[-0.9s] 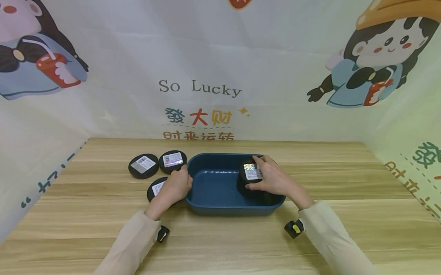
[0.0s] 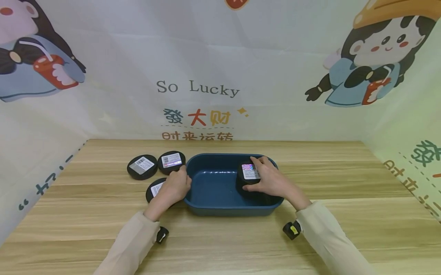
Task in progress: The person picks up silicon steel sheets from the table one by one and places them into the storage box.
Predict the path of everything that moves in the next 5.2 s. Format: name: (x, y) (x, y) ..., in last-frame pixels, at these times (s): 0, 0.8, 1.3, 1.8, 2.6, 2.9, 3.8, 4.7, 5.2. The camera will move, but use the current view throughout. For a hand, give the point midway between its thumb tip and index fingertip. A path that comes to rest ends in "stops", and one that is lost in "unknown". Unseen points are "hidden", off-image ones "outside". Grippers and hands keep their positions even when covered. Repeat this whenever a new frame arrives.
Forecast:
left hand: (185, 171) (185, 171) (185, 171) (185, 171) (185, 171) (185, 170) (174, 172) (168, 188) (168, 189)
right hand: (240, 169) (242, 169) (260, 171) (268, 171) (266, 178) stops

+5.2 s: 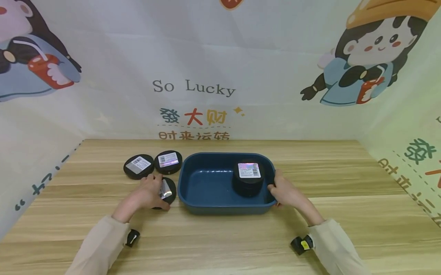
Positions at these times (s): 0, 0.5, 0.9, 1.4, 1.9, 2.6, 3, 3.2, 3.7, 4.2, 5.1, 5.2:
black round disc with white label: (161, 191) (160, 190) (158, 176) (172, 163) (192, 165) (205, 175) (207, 180) (208, 183) stops
left hand: (164, 189) (164, 186) (163, 171) (176, 160) (196, 163) (208, 172) (210, 177) (211, 180) stops

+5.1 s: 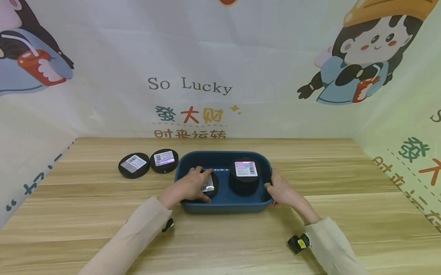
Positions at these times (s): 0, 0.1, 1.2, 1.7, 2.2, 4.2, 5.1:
left hand: (208, 181) (209, 181) (195, 161) (172, 152) (163, 156) (140, 166) (141, 163)

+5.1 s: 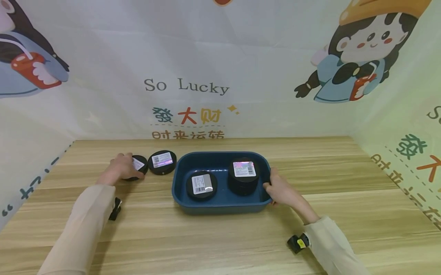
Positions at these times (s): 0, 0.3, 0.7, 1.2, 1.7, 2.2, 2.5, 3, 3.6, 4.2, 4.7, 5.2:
black round disc with white label: (134, 167) (133, 168) (133, 169) (132, 167) (139, 163) (151, 158) (160, 156) (172, 156) (184, 161) (194, 168) (198, 174) (200, 180)
left hand: (139, 165) (137, 168) (137, 168) (137, 166) (142, 161) (152, 156) (161, 154) (173, 154) (185, 159) (195, 165) (199, 171) (200, 177)

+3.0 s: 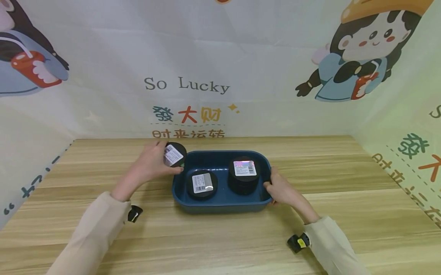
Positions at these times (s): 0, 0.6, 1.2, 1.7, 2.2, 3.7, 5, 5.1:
black round disc with white label: (172, 155) (185, 160) (194, 167) (198, 173) (200, 179) stops
left hand: (174, 153) (186, 158) (196, 165) (199, 171) (201, 176) (202, 177) stops

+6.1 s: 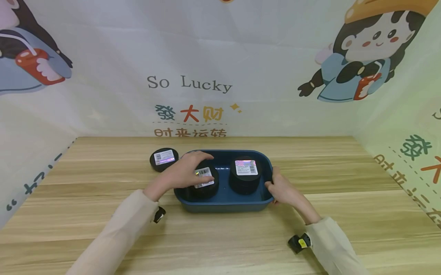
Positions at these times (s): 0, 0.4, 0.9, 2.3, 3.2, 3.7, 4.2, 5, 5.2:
black round disc with white label: (164, 159) (164, 159) (164, 159) (164, 159) (165, 158) (166, 158) (163, 161) (158, 165) (156, 165)
left hand: (209, 166) (199, 154) (178, 145) (165, 156) (168, 155) (167, 159) (165, 162) (160, 166) (158, 166)

